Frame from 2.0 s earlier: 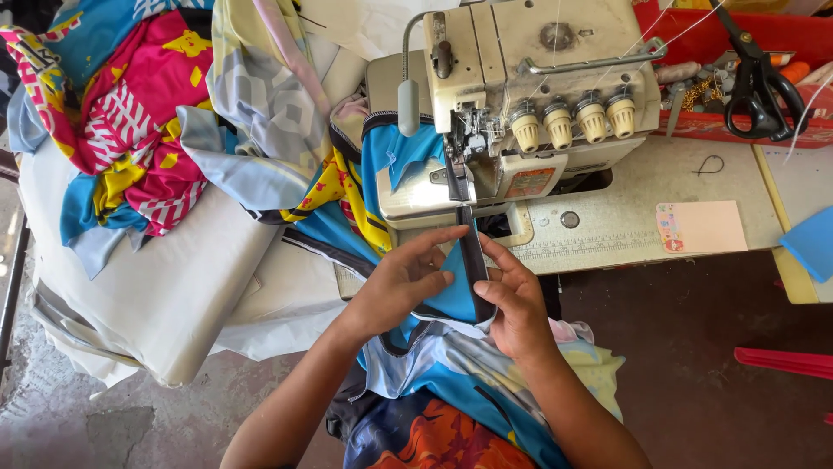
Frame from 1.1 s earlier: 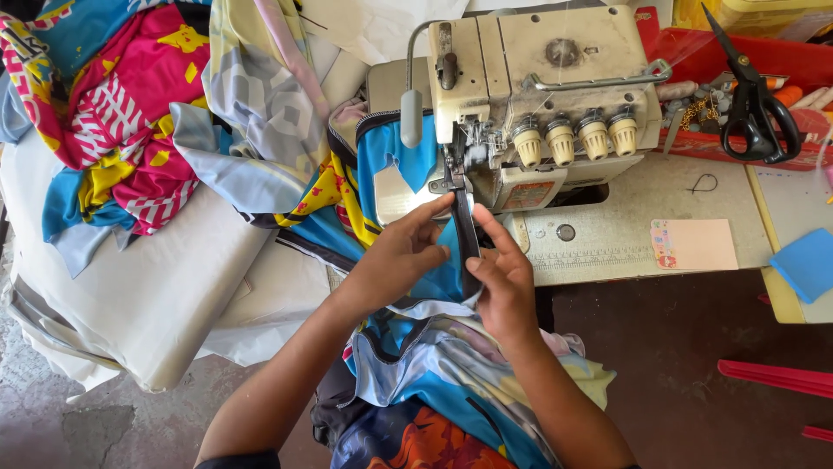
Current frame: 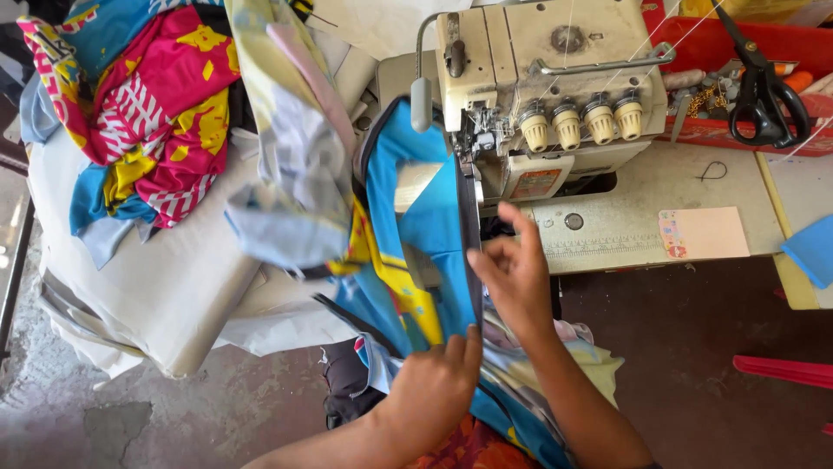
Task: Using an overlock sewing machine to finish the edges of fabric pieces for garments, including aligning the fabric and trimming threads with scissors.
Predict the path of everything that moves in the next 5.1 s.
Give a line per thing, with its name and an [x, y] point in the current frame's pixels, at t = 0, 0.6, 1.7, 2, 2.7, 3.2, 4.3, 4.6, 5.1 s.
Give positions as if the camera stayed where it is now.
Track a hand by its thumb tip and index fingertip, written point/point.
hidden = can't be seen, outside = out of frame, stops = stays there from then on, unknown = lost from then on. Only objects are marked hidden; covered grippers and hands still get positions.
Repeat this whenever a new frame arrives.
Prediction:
blue, yellow and pink jersey with dark trim: [364, 234] [358, 229] [362, 222] [354, 228] [377, 223] [374, 220] [371, 191] stops
left hand: [458, 366]/[472, 328] [449, 217]/[455, 195] [377, 176]/[357, 137] [282, 238]/[280, 202] [448, 212]/[452, 187] [446, 177]/[448, 151] [449, 213]/[448, 185] [442, 208]/[448, 182] [432, 149]/[433, 133]
right hand: [471, 256]/[495, 216] [479, 319]/[479, 319] [460, 241]/[461, 245] [456, 271]/[456, 271] [488, 310]/[481, 310] [483, 278]/[477, 280] [472, 261]/[468, 259] [471, 255]/[468, 255] [468, 201]/[473, 225]

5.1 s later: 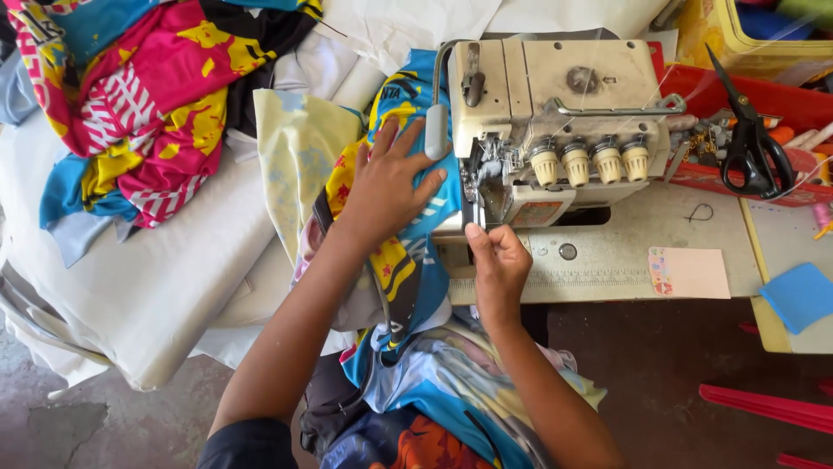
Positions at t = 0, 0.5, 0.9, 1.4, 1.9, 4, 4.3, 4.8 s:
blue, yellow and pink jersey with dark trim: [371, 208] [369, 209] [364, 205] [349, 227] [347, 224] [603, 419] [526, 393] [464, 371]
pink, yellow and blue number 4 jersey: [143, 72] [143, 72] [143, 72] [143, 72] [143, 72] [143, 72] [143, 72] [146, 54]
black scissors: [748, 133] [748, 133] [748, 133] [747, 125] [616, 380] [724, 141] stops
left hand: [442, 168]/[443, 151] [431, 125]/[438, 109] [394, 113]/[396, 90] [352, 184]/[344, 175] [353, 198]/[336, 192] unknown
right hand: [474, 223]/[476, 248] [485, 228]/[504, 264] [712, 212]/[710, 215] [731, 165]/[765, 177] [651, 418]/[615, 395] [701, 453]/[715, 358] [623, 447]/[612, 377] [441, 390]/[442, 358]

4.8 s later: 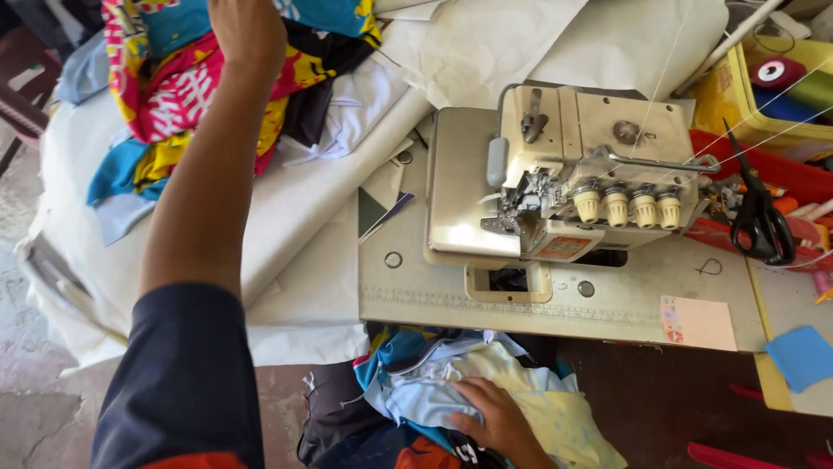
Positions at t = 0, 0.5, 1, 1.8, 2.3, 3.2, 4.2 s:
blue, yellow and pink jersey with dark trim: [482, 397] [482, 420] stops
pink, yellow and blue number 4 jersey: [215, 65] [258, 85] [293, 193] [300, 235] [342, 274] [371, 287] [366, 250]
left hand: [252, 7]/outside [335, 135]/[342, 146] [336, 298]/[340, 286] [401, 401]/[402, 403] [244, 293]/[243, 291] [296, 289]/[319, 282] [338, 259]/[368, 245]
right hand: [455, 415]/[456, 384] [548, 393]/[536, 370] [435, 369]/[429, 350] [393, 333]/[394, 320] [509, 325]/[509, 321] [476, 310]/[464, 298] [385, 338]/[386, 346]

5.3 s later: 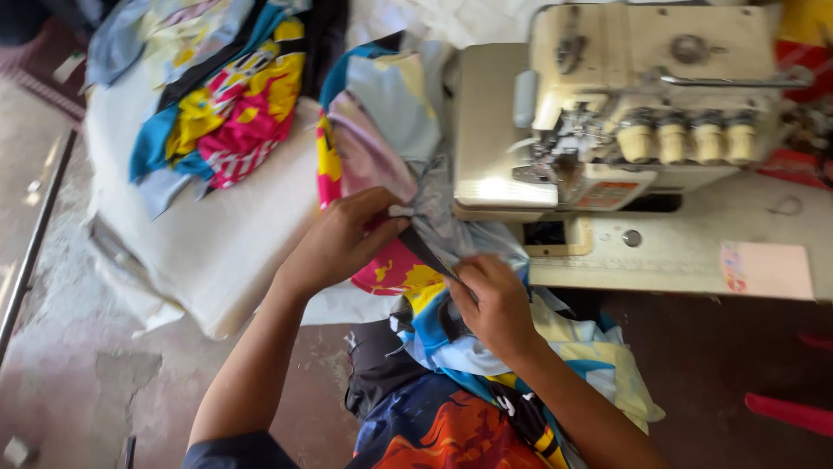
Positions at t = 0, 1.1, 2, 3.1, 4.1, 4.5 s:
pink, yellow and blue number 4 jersey: [404, 195] [457, 300] [477, 308] [457, 260] [449, 259] [461, 242]
left hand: [401, 224]/[402, 217] [529, 197]/[531, 184] [542, 218]/[551, 190] [439, 150]/[458, 119] [513, 210]/[540, 182] [492, 120]/[512, 101]
right hand: [447, 279]/[452, 281] [508, 299]/[507, 301] [549, 298]/[542, 308] [538, 306]/[526, 311] [537, 312]/[529, 307] [530, 296]/[523, 289]

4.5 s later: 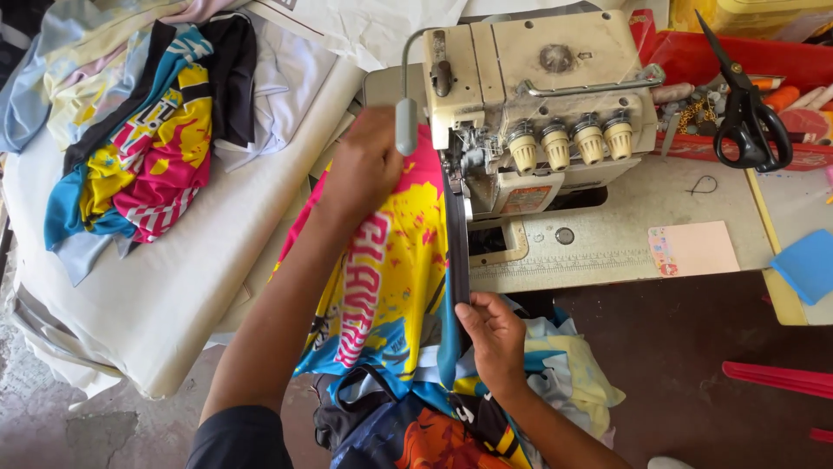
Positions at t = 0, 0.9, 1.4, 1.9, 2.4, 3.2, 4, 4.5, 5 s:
pink, yellow and blue number 4 jersey: [384, 267] [372, 255] [380, 247] [323, 244] [329, 233] [319, 207] [297, 215] [284, 227] [294, 237]
left hand: [394, 143]/[411, 122] [429, 195]/[437, 165] [361, 143]/[352, 123] [201, 204]/[216, 167] [439, 243]/[438, 219] [422, 126]/[422, 105] [419, 167]/[416, 146] [375, 309]/[370, 289] [446, 332]/[436, 335]
right hand: [462, 310]/[458, 303] [476, 329]/[466, 323] [466, 313]/[458, 301] [472, 364]/[464, 364] [487, 371]/[477, 375] [473, 286]/[463, 288] [467, 257]/[460, 257] [475, 264]/[468, 244] [450, 300]/[446, 297]

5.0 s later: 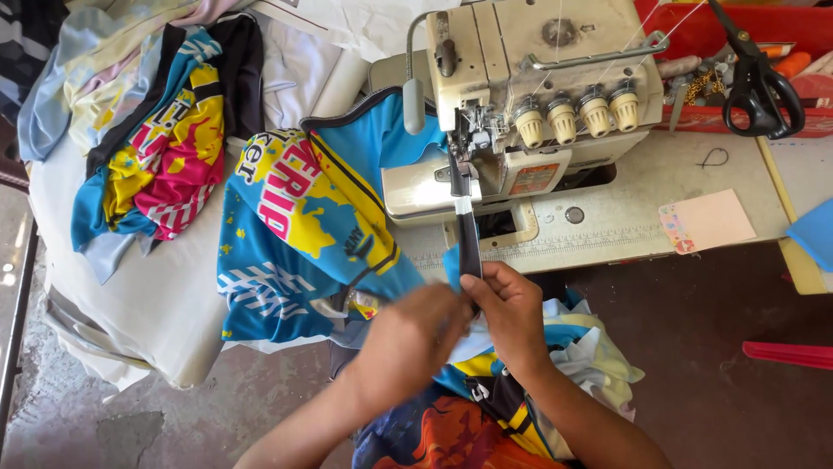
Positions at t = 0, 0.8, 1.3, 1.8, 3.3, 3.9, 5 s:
pink, yellow and blue number 4 jersey: [312, 221] [318, 213] [320, 218] [319, 220] [345, 250] [361, 245] [327, 255]
left hand: [462, 306]/[452, 311] [463, 251]/[470, 187] [432, 243]/[418, 189] [404, 280]/[394, 274] [439, 150]/[439, 132] [347, 253]/[321, 215] [450, 211]/[451, 187]
right hand: [465, 279]/[460, 276] [491, 250]/[485, 199] [473, 244]/[496, 196] [472, 222]/[498, 171] [479, 247]/[474, 248] [434, 267]/[435, 267] [497, 306]/[507, 329]

